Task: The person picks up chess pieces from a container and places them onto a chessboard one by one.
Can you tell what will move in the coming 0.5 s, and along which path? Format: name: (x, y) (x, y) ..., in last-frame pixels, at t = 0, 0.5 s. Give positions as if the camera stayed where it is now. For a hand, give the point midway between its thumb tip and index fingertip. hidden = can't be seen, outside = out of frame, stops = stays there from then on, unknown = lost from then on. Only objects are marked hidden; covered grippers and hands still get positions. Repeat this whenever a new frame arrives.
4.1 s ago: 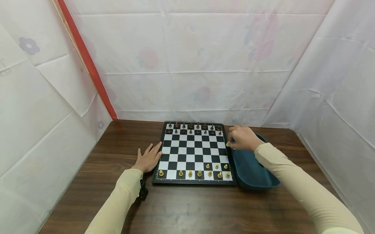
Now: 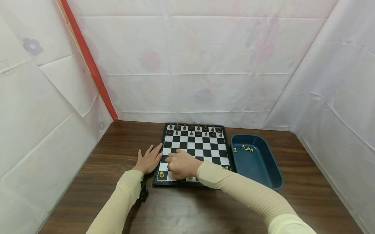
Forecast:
right hand: (166, 173) (174, 165)

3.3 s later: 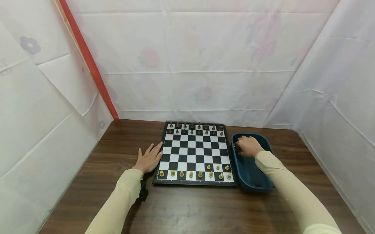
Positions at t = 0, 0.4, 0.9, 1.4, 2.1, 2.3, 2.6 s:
gold chess pawn: hidden hidden (236, 149) (237, 147) (237, 144) (234, 143) (227, 145)
right hand: (234, 153) (233, 152) (234, 152) (236, 149) (235, 145) (233, 144) (226, 145)

